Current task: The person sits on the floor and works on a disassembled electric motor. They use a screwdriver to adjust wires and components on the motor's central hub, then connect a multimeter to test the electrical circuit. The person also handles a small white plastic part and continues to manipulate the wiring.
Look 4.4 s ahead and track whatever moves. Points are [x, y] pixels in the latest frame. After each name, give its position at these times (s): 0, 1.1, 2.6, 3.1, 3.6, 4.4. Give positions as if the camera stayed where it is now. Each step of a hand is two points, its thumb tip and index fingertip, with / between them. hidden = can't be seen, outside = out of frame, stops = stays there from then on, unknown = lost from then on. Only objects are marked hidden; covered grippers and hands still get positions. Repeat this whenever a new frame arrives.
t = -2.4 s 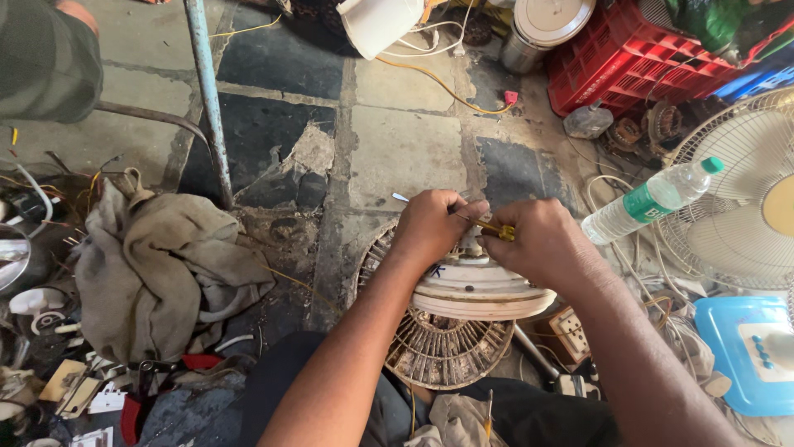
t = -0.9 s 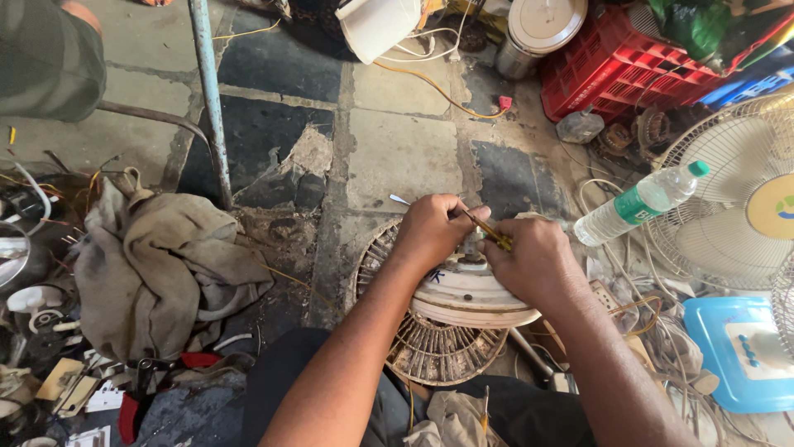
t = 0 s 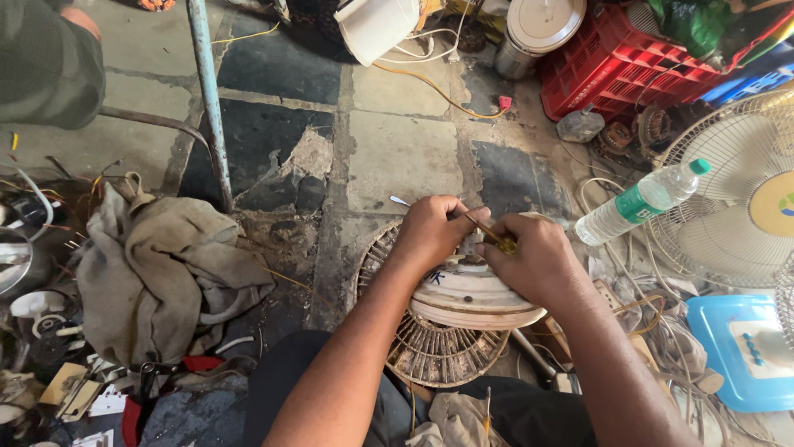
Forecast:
cream ceiling fan motor: [473, 291] [476, 291] [467, 317] [448, 283] [442, 289] [452, 288]
yellow-handled screwdriver: [496, 237] [533, 255] [532, 303] [512, 302] [510, 278] [501, 281]
left hand: [487, 215]/[467, 224] [485, 215]/[468, 223] [502, 261]/[482, 253] [391, 246]/[383, 238] [455, 290]/[453, 224] [491, 283]/[482, 263]
right hand: [481, 251]/[497, 237] [541, 264]/[526, 236] [516, 314]/[527, 292] [501, 315]/[504, 303] [478, 291]/[494, 249] [473, 289]/[478, 269]

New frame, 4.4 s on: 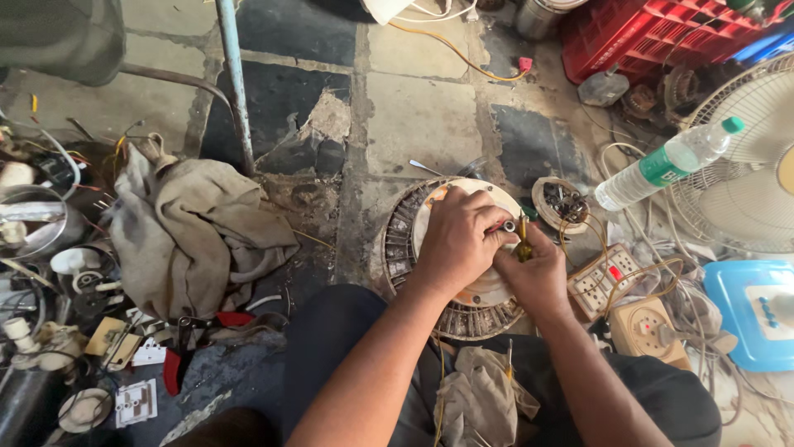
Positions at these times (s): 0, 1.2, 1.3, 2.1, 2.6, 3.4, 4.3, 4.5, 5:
yellow-handled screwdriver: [524, 241] [517, 242] [515, 244] [504, 283] [512, 269] [501, 257] stops
left hand: [517, 239]/[509, 220] [512, 232]/[506, 221] [507, 227]/[501, 212] [478, 255]/[480, 220] [469, 258]/[474, 225] [472, 260]/[475, 225] [474, 258]/[474, 227] [473, 258]/[474, 226] [476, 257]/[480, 223]
right hand: [495, 249]/[500, 230] [489, 252]/[497, 235] [482, 254]/[498, 227] [491, 287]/[497, 266] [499, 276]/[501, 255] [501, 265]/[496, 258] [501, 265]/[496, 259] [502, 260]/[497, 262] [502, 259]/[500, 269]

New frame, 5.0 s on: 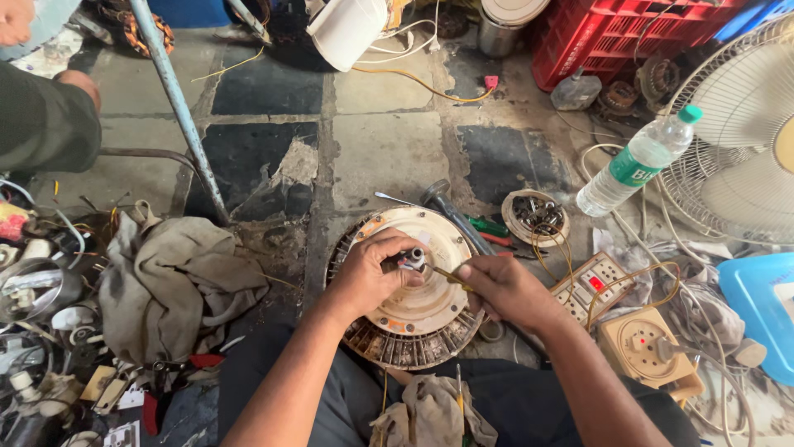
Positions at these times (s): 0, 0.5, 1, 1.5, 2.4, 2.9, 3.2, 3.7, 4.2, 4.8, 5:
yellow-handled screwdriver: [462, 283] [451, 279] [448, 274] [448, 274] [453, 294] [538, 410] [510, 301] [471, 237] [646, 379] [582, 330] [584, 327]
left hand: [422, 283]/[424, 249] [426, 270]/[425, 241] [425, 266]/[424, 236] [426, 265]/[425, 235] [426, 270]/[428, 242] [398, 239]/[399, 233] [356, 212]/[371, 215] [370, 233]/[380, 228] [399, 273]/[404, 248] [409, 270]/[409, 248] [352, 242]/[360, 224]
right hand: [457, 282]/[460, 292] [449, 284]/[453, 283] [449, 281]/[454, 277] [450, 277]/[449, 292] [454, 281]/[450, 305] [534, 362]/[515, 385] [484, 306]/[486, 304] [468, 246]/[465, 244] [675, 335]/[670, 322] [569, 328]/[576, 318] [577, 326]/[578, 314]

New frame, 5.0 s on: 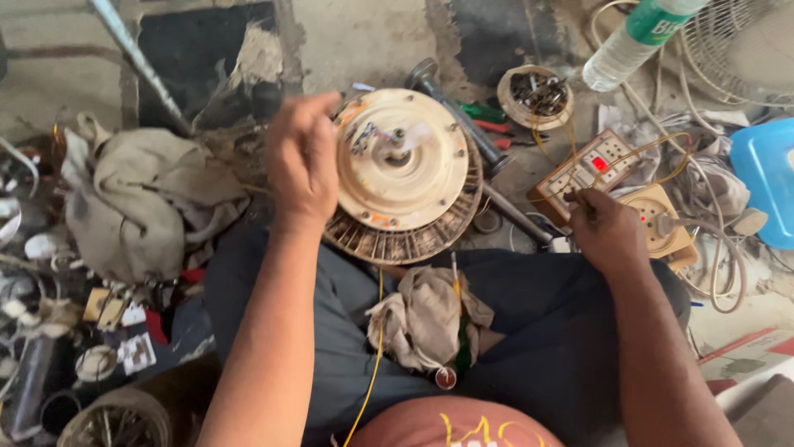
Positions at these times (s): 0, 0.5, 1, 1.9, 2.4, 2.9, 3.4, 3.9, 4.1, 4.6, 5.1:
yellow-handled screwdriver: [583, 205] [570, 220] [551, 241] [468, 133] [456, 184] [449, 156] [435, 181] [424, 156] [454, 279] [471, 312] [471, 312]
silver-white cylindrical capacitor: [445, 377] [444, 378] [540, 181] [442, 112] [433, 149] [408, 158] [396, 167] [381, 151] [369, 146] stops
left hand: [323, 121]/[331, 102] [222, 105]/[275, 88] [409, 137]/[380, 127] [429, 166]/[395, 121] [421, 174]/[403, 116] [421, 158]/[401, 114] [398, 154]/[384, 146] [388, 149]/[381, 136] [400, 156]/[384, 141] [427, 190]/[418, 182] [430, 192]/[420, 186]
right hand: [575, 205]/[578, 193] [457, 374]/[471, 354] [595, 158]/[578, 171] [466, 69]/[465, 87] [472, 121]/[465, 133] [448, 144]/[454, 143] [404, 188]/[428, 179] [403, 166]/[415, 168] [461, 210]/[461, 220] [484, 196]/[484, 177] [456, 182]/[463, 177]

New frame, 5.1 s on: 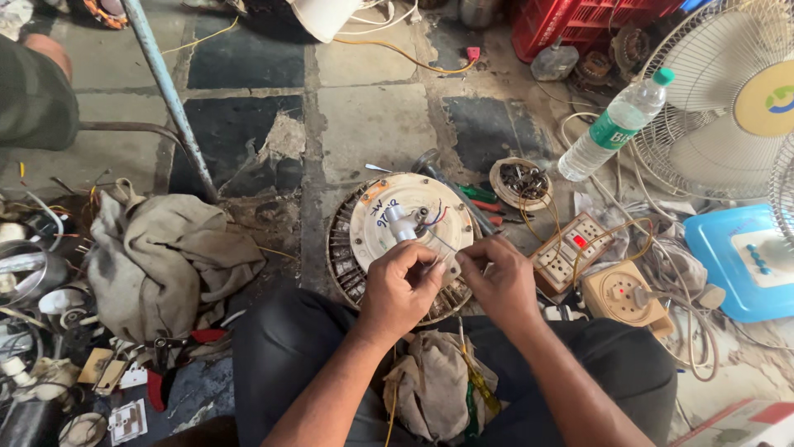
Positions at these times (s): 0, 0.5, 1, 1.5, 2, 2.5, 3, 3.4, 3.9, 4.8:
right hand: [461, 257]/[467, 253] [451, 270]/[450, 260] [450, 258]/[454, 256] [454, 267]/[455, 255] [454, 271]/[458, 261] [456, 269]/[457, 264] [457, 262]/[456, 262] [454, 269]/[459, 262] [452, 222]/[460, 218] [466, 232]/[471, 218]

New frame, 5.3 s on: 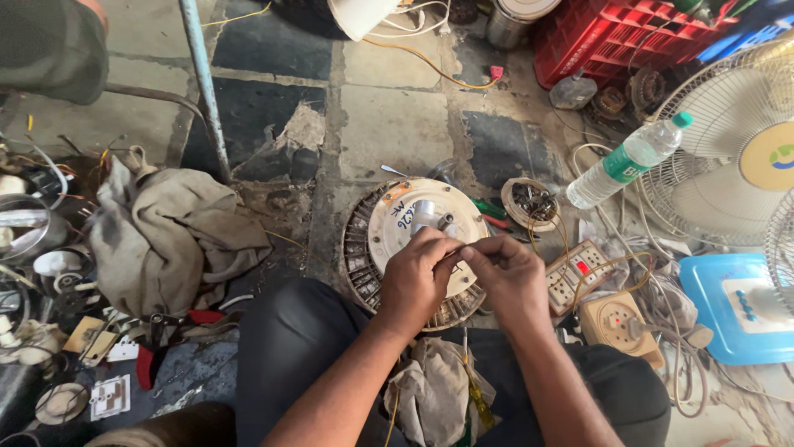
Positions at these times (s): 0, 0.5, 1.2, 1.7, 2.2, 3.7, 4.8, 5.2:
left hand: [457, 255]/[459, 242] [437, 261]/[441, 252] [428, 257]/[425, 243] [429, 269]/[429, 243] [432, 269]/[432, 247] [430, 273]/[437, 263] [428, 275]/[443, 267] [431, 276]/[444, 268]
right hand: [466, 251]/[472, 252] [497, 244]/[502, 247] [462, 259]/[460, 265] [474, 245]/[469, 246] [448, 279]/[451, 273] [450, 283]/[452, 272] [462, 273]/[458, 281] [461, 274]/[461, 278]

